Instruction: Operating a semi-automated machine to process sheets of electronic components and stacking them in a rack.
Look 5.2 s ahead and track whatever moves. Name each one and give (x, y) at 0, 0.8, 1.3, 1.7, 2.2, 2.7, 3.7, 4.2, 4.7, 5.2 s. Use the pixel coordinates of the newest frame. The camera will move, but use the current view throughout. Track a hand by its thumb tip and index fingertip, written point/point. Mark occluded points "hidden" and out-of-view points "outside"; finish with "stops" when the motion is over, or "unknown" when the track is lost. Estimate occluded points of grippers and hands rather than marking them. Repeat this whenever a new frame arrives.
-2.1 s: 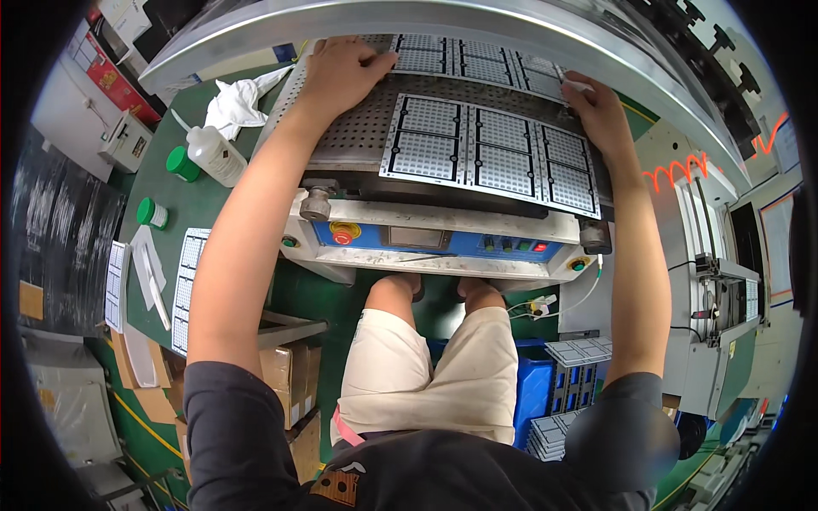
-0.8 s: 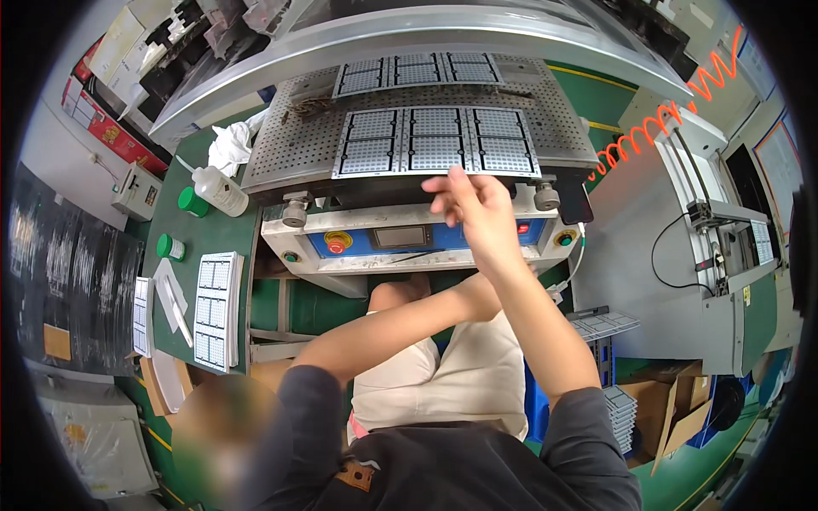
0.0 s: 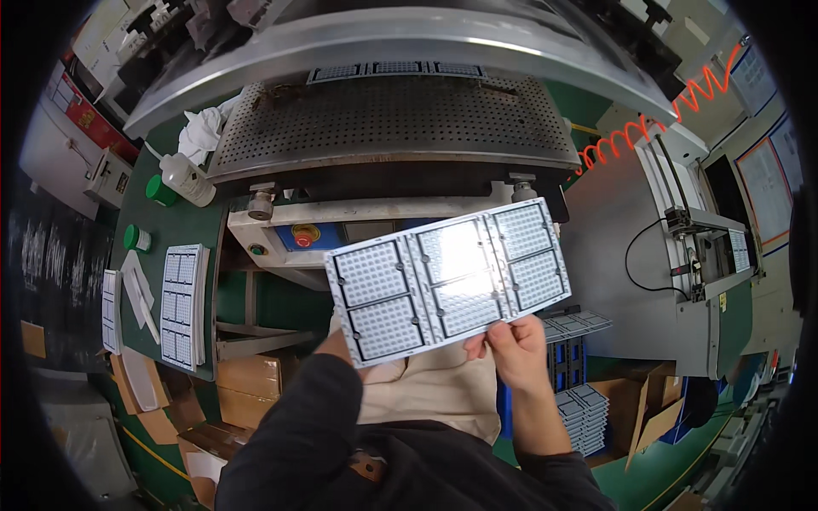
white circuit panel with black grid: (454, 277) (435, 302) (436, 311) (423, 331) (422, 341) (585, 363) (569, 323) hidden hidden hidden
white circuit panel with black grid: (180, 307) (180, 307) (180, 307) (180, 307) (180, 307) (180, 307) (180, 307) (180, 307) (182, 302) (210, 319)
left hand: (426, 228)/(457, 233) (355, 355)/(379, 327) (355, 367)/(378, 340) (340, 392)/(366, 364) (352, 388)/(376, 365) (406, 364)/(419, 354) (417, 363)/(427, 357) (343, 335)/(345, 327) (201, 346)/(182, 333) (232, 371)/(214, 348)
right hand: (495, 323)/(473, 328) (487, 314)/(460, 307) (485, 327)/(459, 316) (479, 355)/(451, 337) (483, 374)/(453, 360) (598, 380)/(583, 385) (579, 330)/(569, 332) (476, 341)/(470, 337) (365, 363)/(359, 355) (252, 334)/(250, 323)

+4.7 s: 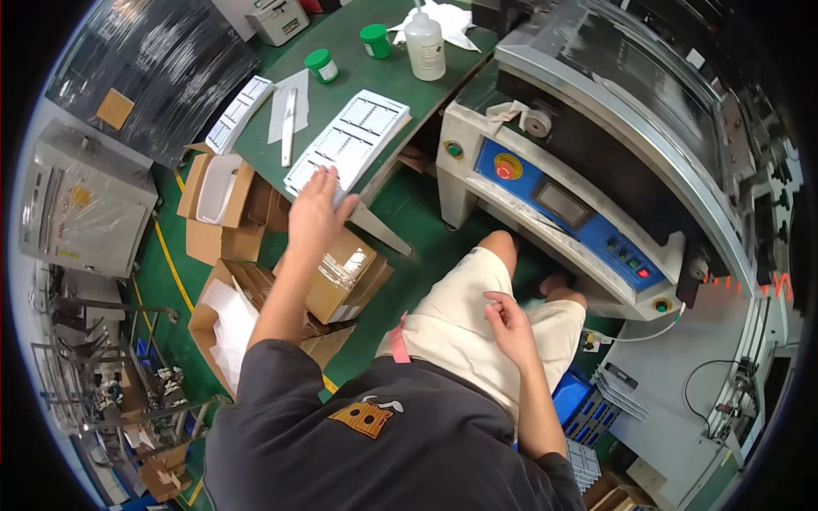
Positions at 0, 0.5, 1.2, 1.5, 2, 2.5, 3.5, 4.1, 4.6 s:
white circuit panel with black grid: hidden hidden hidden hidden hidden hidden (675, 105) (678, 102) (671, 156)
white circuit panel with black grid: (346, 143) (371, 175) (509, 263) (514, 297) (504, 283) (510, 300) (506, 266) (527, 338) (550, 305)
translucent white separator paper: hidden hidden (458, 235) (246, 202) (230, 343) (227, 327) hidden hidden hidden
left hand: (343, 193)/(332, 169) (364, 236)/(363, 203) (438, 222)/(441, 225) (229, 221)/(237, 223) (226, 356)/(228, 362) (302, 245)/(308, 238) (435, 261)/(450, 251) (468, 315)/(480, 315) (461, 278)/(488, 272)
right hand: (488, 309)/(486, 298) (416, 215)/(413, 205) (516, 282)/(522, 264) (524, 308)/(529, 289) (511, 293)/(512, 275) (517, 311)/(525, 290) (697, 162)/(718, 147) (695, 135)/(719, 108) (677, 197)/(696, 133)

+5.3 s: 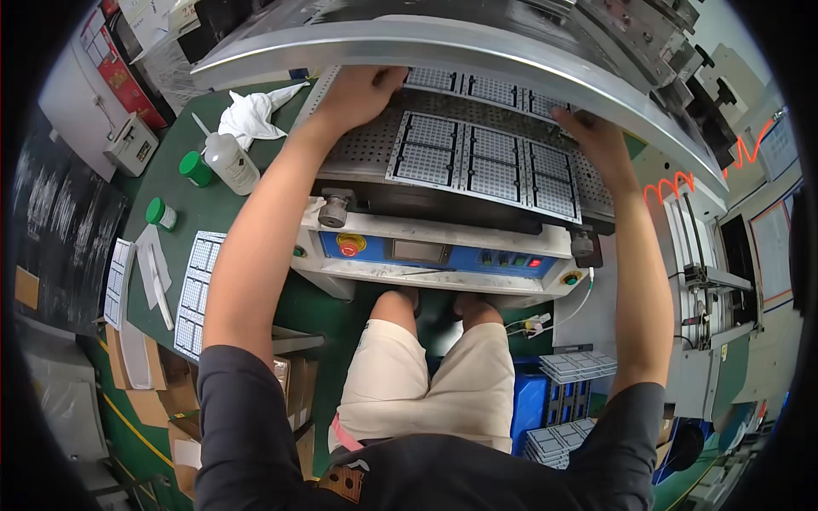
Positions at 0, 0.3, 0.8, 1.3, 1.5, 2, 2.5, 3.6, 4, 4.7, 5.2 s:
white circuit panel with black grid: (493, 164) (493, 164) (493, 164) (493, 164) (493, 164) (493, 163) (528, 263) (519, 353) (515, 362) (507, 381) (595, 410)
left hand: (406, 73)/(397, 79) (407, 87)/(389, 90) (407, 87)/(383, 91) (401, 88)/(377, 97) (387, 73)/(374, 72) (499, 351)/(509, 340) (490, 315)/(522, 320) (465, 368)/(483, 346) (457, 378)/(477, 356) (448, 391)/(466, 374) (463, 395)/(473, 387)
right hand: (557, 111)/(568, 117) (548, 112)/(567, 124) (550, 114)/(564, 130) (548, 108)/(560, 112) (594, 118)/(604, 119) (516, 204)/(491, 208) (548, 313)/(528, 320) (560, 359)/(543, 339) (559, 367)/(541, 346) (535, 408)/(516, 398) (599, 421)/(585, 429)

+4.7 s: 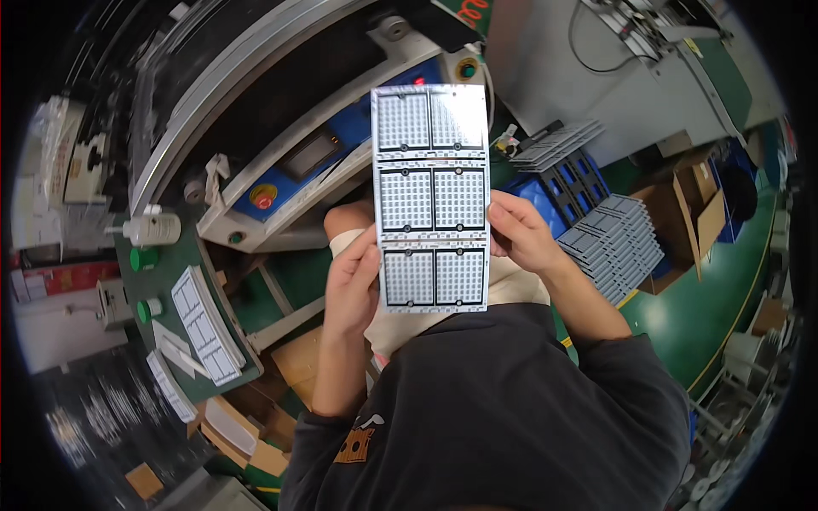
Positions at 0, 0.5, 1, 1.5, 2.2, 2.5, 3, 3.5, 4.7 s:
white circuit panel with black grid: (432, 198) (597, 178) (570, 158) (561, 145) hidden hidden hidden hidden hidden
white circuit panel with black grid: hidden hidden hidden hidden (600, 224) (612, 212) (515, 207) (477, 203) outside
left hand: (376, 247)/(393, 220) (421, 243)/(433, 229) (402, 261)/(412, 248) (423, 248)/(431, 236) (425, 231)/(432, 218) (457, 243)/(468, 223) (454, 232)/(481, 217) (417, 237)/(445, 214) (398, 250)/(415, 234)
right hand: (490, 205)/(463, 209) (613, 188)/(604, 206) (578, 159)/(570, 171) (570, 148)/(563, 159) (612, 219)/(617, 227) (634, 217)/(630, 224) (569, 209)/(554, 213) (524, 251)/(501, 236) (641, 31)/(632, 38)

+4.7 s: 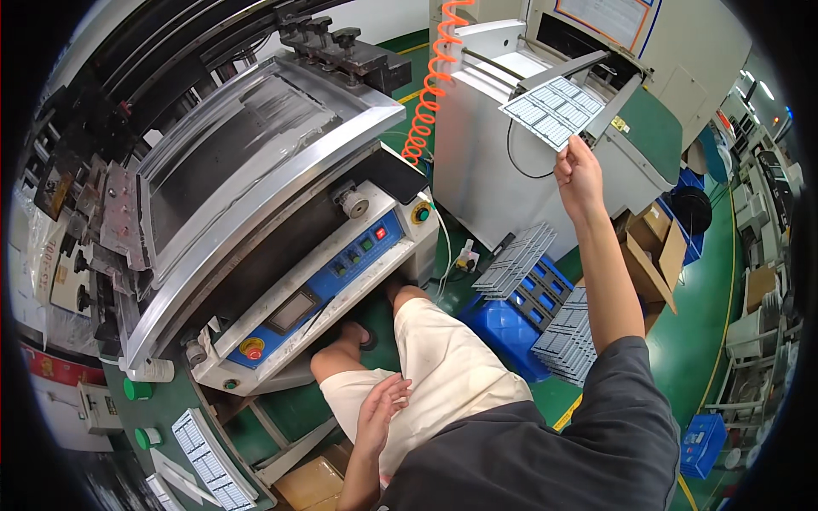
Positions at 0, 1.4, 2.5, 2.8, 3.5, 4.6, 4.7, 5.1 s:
white circuit panel with black grid: (210, 464) (215, 467) (319, 400) (346, 395) (359, 396) (375, 384) (392, 389) (389, 380)
left hand: (387, 393)/(399, 376) (253, 485)/(230, 479) outside outside outside (336, 435)/(338, 420) (351, 439)/(355, 425) (342, 423)/(349, 408)
right hand: (574, 136)/(566, 149) (335, 436)/(327, 433) (321, 402)/(310, 392) (344, 397)/(334, 390) (362, 396)/(350, 389) (230, 174)/(219, 130) unknown

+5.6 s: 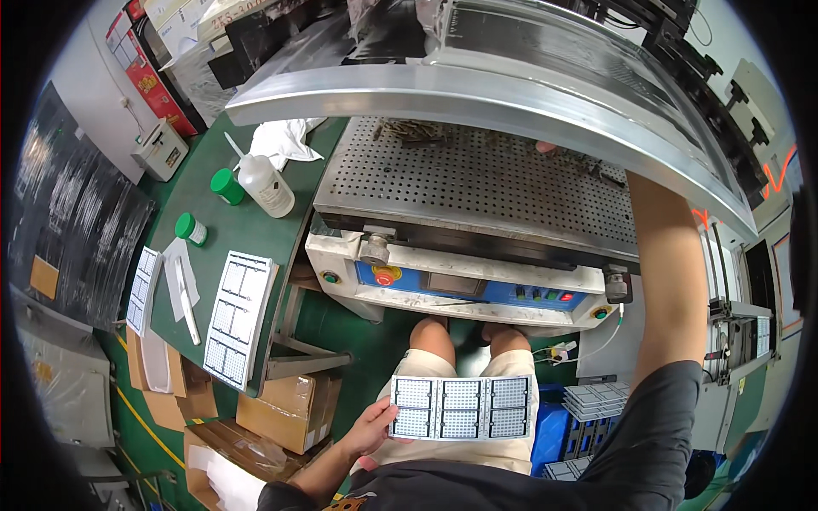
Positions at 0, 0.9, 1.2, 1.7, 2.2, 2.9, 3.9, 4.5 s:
white circuit panel with black grid: hidden (538, 214) (539, 213) (539, 213) (539, 213) (539, 213) (539, 213) (563, 277)
white circuit panel with black grid: (461, 408) (484, 381) (480, 316) (537, 124) (527, 127) (525, 136) (529, 127) (529, 127)
left hand: (395, 406)/(410, 400) (401, 391)/(417, 369) (350, 342)/(369, 294) (449, 95)/(439, 86) (444, 116)/(422, 121) (445, 117)/(426, 118) (429, 359)/(434, 349) (577, 340)/(598, 327)
right hand: (581, 159)/(598, 97) (561, 259)/(552, 169) (650, 271)/(635, 209) (597, 135)/(605, 133) (589, 140)/(602, 156) (593, 147)/(600, 141) (628, 318)/(620, 299) (555, 319)/(534, 312)

